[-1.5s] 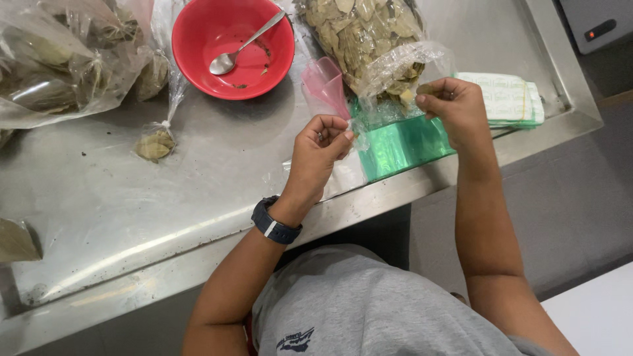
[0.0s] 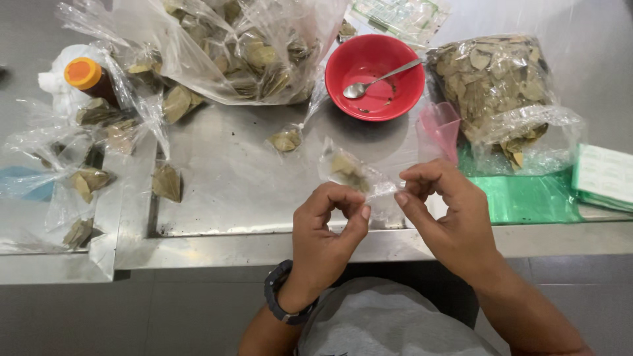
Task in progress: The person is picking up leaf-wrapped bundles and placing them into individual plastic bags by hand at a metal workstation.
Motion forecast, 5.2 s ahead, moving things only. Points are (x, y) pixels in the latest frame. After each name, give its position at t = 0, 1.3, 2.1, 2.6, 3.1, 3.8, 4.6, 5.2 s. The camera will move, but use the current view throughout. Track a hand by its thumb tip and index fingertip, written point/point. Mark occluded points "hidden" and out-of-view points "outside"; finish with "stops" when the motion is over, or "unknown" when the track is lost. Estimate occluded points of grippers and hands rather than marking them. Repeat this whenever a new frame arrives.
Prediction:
small clear plastic bag of bay leaves: (349, 171) (449, 248) (426, 217) (432, 230) (420, 268) (419, 262) (443, 317) (414, 221)
left hand: (366, 211)/(362, 203) (401, 202)/(406, 219) (345, 165)/(369, 173) (353, 177)/(360, 197) (375, 260)/(349, 275) (380, 264)/(367, 267) (412, 262)/(417, 255) (409, 197)/(409, 190)
right hand: (400, 196)/(407, 178) (401, 173)/(397, 170) (379, 212)/(382, 198) (396, 212)/(381, 203) (471, 188)/(461, 180) (471, 201)/(478, 204) (411, 228)/(403, 234) (396, 220)/(408, 197)

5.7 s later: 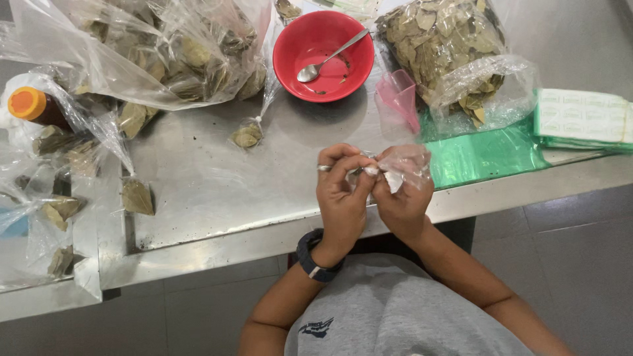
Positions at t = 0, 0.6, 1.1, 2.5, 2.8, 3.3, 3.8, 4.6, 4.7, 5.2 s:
small clear plastic bag of bay leaves: (364, 178) (356, 184) (356, 186) (374, 238) (181, 152) (167, 147) stops
small clear plastic bag for bay leaves: hidden hidden hidden hidden hidden hidden (375, 181) (135, 252) (247, 188) (357, 174)
left hand: (372, 170)/(371, 164) (380, 194)/(379, 186) (368, 185)/(363, 185) (355, 261)/(357, 268) (195, 159)/(195, 164) (364, 184)/(359, 175) (365, 183)/(353, 183) (122, 248)/(129, 241) (261, 184)/(254, 186) (383, 179)/(385, 181)
right hand: (376, 171)/(380, 162) (384, 190)/(380, 179) (371, 189)/(376, 189) (372, 231)/(373, 224) (452, 196)/(456, 202) (428, 194)/(436, 191) (377, 198)/(379, 150) (379, 190)/(385, 163) (379, 195)/(382, 182) (395, 183)/(398, 181)

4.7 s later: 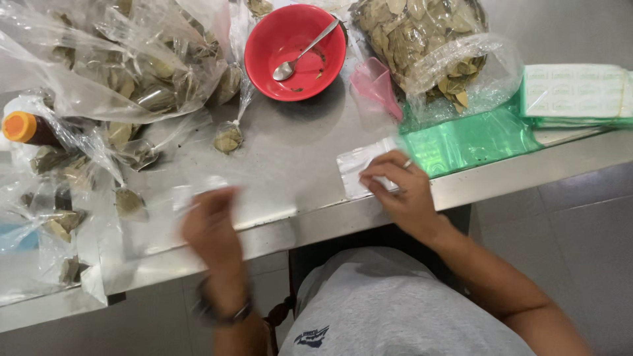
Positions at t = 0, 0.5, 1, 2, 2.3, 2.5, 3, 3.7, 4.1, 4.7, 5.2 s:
small clear plastic bag for bay leaves: (223, 193) (335, 169) (356, 147) (344, 181) (309, 173) (337, 165) (342, 159) (350, 161) (358, 155) (351, 163) (347, 140)
pinch of green bay leaves: hidden hidden hidden hidden hidden hidden (472, 92) (422, 139) (407, 120) (388, 122) (373, 123)
left hand: (236, 188)/(230, 190) (360, 174)/(363, 175) (358, 175)/(361, 182) (328, 209)/(321, 202) (357, 164)/(349, 166) (386, 139)/(382, 146) (395, 139)/(393, 145) (409, 148)/(403, 146) (407, 152)/(398, 144) (407, 141)/(409, 138) (397, 133)/(397, 132)
right hand: (358, 189)/(361, 176) (376, 176)/(379, 173) (377, 183)/(386, 170) (363, 203)/(365, 196) (398, 159)/(392, 149) (447, 117)/(466, 88) (475, 101)/(476, 94) (424, 143)/(431, 150) (406, 118)/(410, 127) (398, 152)/(395, 150) (403, 132)/(402, 126)

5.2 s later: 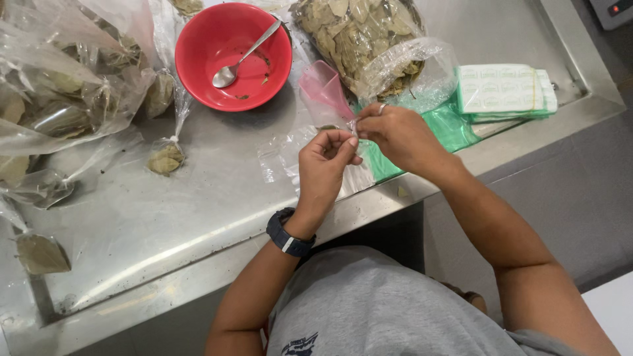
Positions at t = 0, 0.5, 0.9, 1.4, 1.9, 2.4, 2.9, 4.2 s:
small clear plastic bag for bay leaves: (302, 148) (311, 141) (311, 140) (312, 143) (311, 139) (303, 138) (301, 139) (258, 156)
pinch of green bay leaves: (327, 129) (340, 129) (339, 129) (340, 132) (337, 125) (332, 125) (329, 123) hidden
small bay leaf fragment: (403, 191) (403, 191) (401, 187) (372, 136) (362, 132) hidden hidden hidden
pinch of brownish bay leaves: hidden hidden hidden hidden hidden (401, 97) (376, 134) (261, 156)
left hand: (353, 138)/(353, 136) (358, 144)/(358, 143) (365, 144)/(363, 143) (369, 143)/(369, 141) (352, 138)/(352, 137) (349, 140)/(350, 138) (347, 137)/(347, 136) (249, 203)/(243, 202)
right hand: (359, 135)/(357, 130) (397, 164)/(401, 159) (399, 192)/(395, 172) (381, 141)/(375, 133) (383, 94)/(387, 84) (411, 103)/(410, 95) (389, 136)/(387, 134) (280, 187)/(283, 174)

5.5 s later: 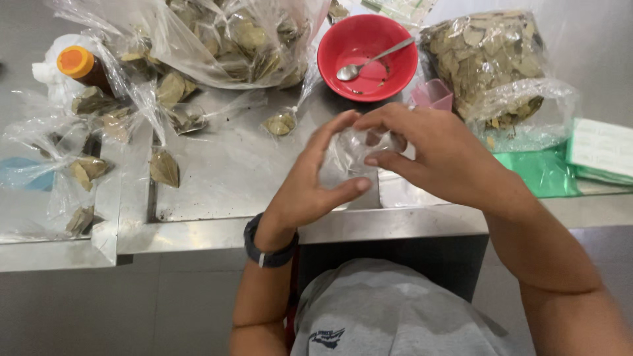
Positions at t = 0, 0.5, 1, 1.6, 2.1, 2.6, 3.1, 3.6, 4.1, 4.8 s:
small clear plastic bag for bay leaves: (356, 153) (404, 203) (354, 162) (368, 163) (369, 173) (371, 213) (376, 208) (367, 217) (346, 200) (395, 189)
left hand: (362, 177)/(345, 108) (404, 166)/(411, 184) (327, 119)/(341, 136) (334, 129)/(351, 141) (346, 130)/(366, 144) (362, 218)/(356, 227) (373, 211)/(357, 232) (370, 210)/(353, 231) (345, 226)/(356, 216) (399, 195)/(398, 190)
right hand: (372, 162)/(363, 128) (421, 110)/(421, 106) (362, 187)/(344, 181) (366, 184)/(383, 159) (395, 174)/(400, 146) (476, 133)/(478, 122) (440, 167)/(427, 166) (418, 177)/(417, 156) (393, 257)/(389, 253) (410, 186)/(401, 188)

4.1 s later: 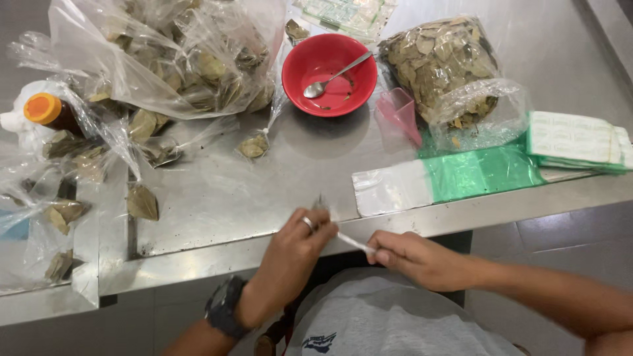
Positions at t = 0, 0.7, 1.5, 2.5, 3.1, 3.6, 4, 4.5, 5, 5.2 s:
small clear plastic bag for bay leaves: (324, 218) (364, 204) (354, 191) (340, 206) (359, 228) (290, 222) (181, 158) stops
empty clear plastic bag: hidden hidden hidden hidden hidden hidden hidden (393, 178) (253, 152) (290, 163)
left hand: (327, 243)/(337, 232) (374, 209)/(372, 204) (364, 197)/(361, 190) (352, 190)/(352, 193) (365, 200)/(368, 192) (281, 218)/(280, 200) (335, 184)/(337, 170) (381, 166)/(375, 163) (170, 156)/(161, 152) (293, 189)/(306, 187)
right hand: (377, 269)/(374, 266) (385, 198)/(378, 201) (378, 185)/(382, 182) (357, 202)/(367, 197) (358, 200)/(361, 195) (403, 175)/(403, 173) (383, 186)/(386, 179) (365, 229)/(363, 212) (370, 232)/(357, 193) (385, 212)/(392, 177)

